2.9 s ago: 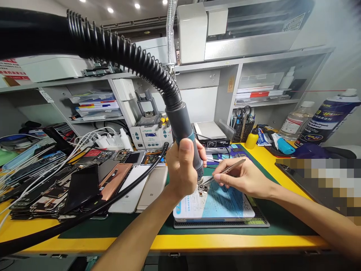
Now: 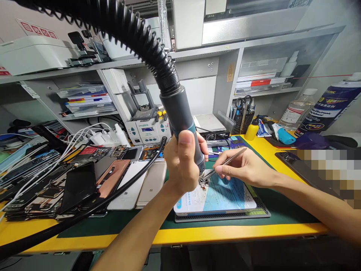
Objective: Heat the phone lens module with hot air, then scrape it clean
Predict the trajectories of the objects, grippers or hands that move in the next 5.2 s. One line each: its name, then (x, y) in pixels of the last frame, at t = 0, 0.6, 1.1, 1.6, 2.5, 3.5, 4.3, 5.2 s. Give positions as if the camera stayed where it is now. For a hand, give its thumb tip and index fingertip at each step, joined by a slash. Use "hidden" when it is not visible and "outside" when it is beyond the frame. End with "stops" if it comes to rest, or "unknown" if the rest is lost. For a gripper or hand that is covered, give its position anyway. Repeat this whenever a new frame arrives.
hot air gun handpiece: hidden hidden hidden hidden (226, 119) (223, 124) (43, 41) (125, 63)
metal tweezers: (225, 163) (224, 164) (225, 163) (225, 164) (226, 162) (227, 162) (231, 157) (231, 155)
left hand: (177, 129)/(206, 149) (180, 128)/(206, 149) (180, 128)/(205, 148) (179, 128)/(206, 149) (179, 130)/(208, 146) (176, 133)/(208, 148) (74, 29)/(70, 32) (131, 62)/(124, 60)
right hand: (212, 173)/(217, 173) (212, 173)/(218, 174) (212, 172)/(217, 173) (213, 174)/(218, 174) (215, 171)/(215, 173) (217, 171)/(216, 174) (221, 164)/(221, 165) (219, 161)/(222, 165)

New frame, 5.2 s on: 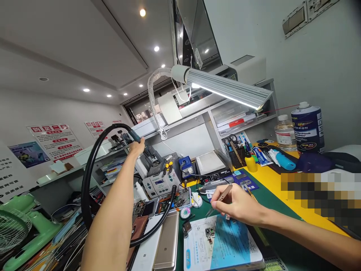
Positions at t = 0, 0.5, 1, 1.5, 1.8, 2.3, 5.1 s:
metal tweezers: (221, 199) (220, 196) (219, 187) (223, 180) hidden hidden hidden
left hand: (144, 139)/(139, 139) (146, 143)/(141, 141) (178, 195)/(176, 188) (189, 235)/(187, 219) (190, 229)/(188, 216) (190, 228)/(187, 215) unknown
right hand: (211, 207)/(216, 210) (210, 203)/(215, 205) (208, 185)/(214, 193) (211, 179)/(209, 178) unknown

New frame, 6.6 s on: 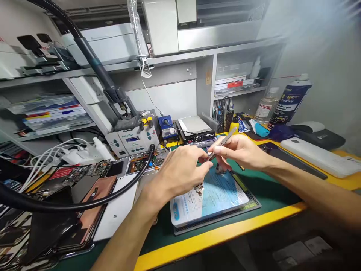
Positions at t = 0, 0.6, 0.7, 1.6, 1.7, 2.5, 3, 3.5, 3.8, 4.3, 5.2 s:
metal tweezers: (222, 144) (182, 138) (163, 130) (148, 134) (150, 132) (177, 151) (184, 159) (186, 159) (186, 159) (184, 161) (184, 162)
gold-handled scalpel: (241, 166) (241, 166) (241, 166) (244, 133) (239, 137) (226, 135) (224, 153) (221, 159) stops
left hand: (211, 163)/(212, 165) (192, 144)/(188, 148) (178, 144)/(175, 146) (164, 139)/(160, 134) (166, 139)/(163, 134) (187, 163)/(186, 162) (192, 168)/(191, 168) (194, 168)/(194, 171) (193, 167)/(193, 175) (191, 168)/(192, 178) (191, 167)/(190, 178)
right hand: (214, 151)/(212, 158) (230, 133)/(233, 138) (235, 150)/(246, 156) (244, 136)/(258, 140) (235, 138)/(249, 140) (210, 141)/(217, 150) (208, 156)/(215, 170) (207, 163)/(213, 177) (207, 164)/(213, 178) (206, 163)/(212, 178) (207, 164)/(214, 181)

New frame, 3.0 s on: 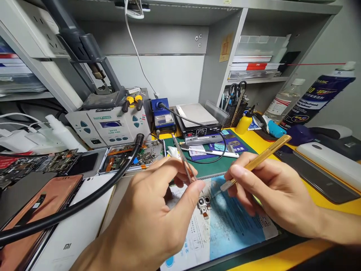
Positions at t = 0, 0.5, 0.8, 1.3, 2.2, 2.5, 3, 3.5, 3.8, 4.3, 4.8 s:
metal tweezers: (186, 164) (190, 164) (189, 163) (187, 166) (185, 168) (185, 168) (186, 169) (186, 169) (186, 170) (188, 170) (189, 171)
gold-handled scalpel: (257, 162) (247, 170) (248, 170) (249, 171) (248, 171) (248, 172) (248, 172) stops
left hand: (200, 181)/(198, 182) (204, 184)/(204, 186) (202, 180)/(198, 189) (197, 180)/(197, 195) (197, 178)/(193, 193) (198, 179)/(193, 195) (198, 179)/(193, 196) (196, 179)/(191, 198) (197, 180)/(193, 198) (196, 180)/(195, 196) (198, 181)/(199, 196)
right hand: (230, 165)/(233, 185) (224, 175)/(228, 194) (224, 176)/(228, 197) (223, 175)/(227, 196) (224, 176)/(230, 200) (224, 176)/(226, 198) (223, 177)/(227, 199) (219, 177)/(235, 207) (217, 178)/(230, 203) (219, 179)/(230, 205) (220, 182)/(236, 213)

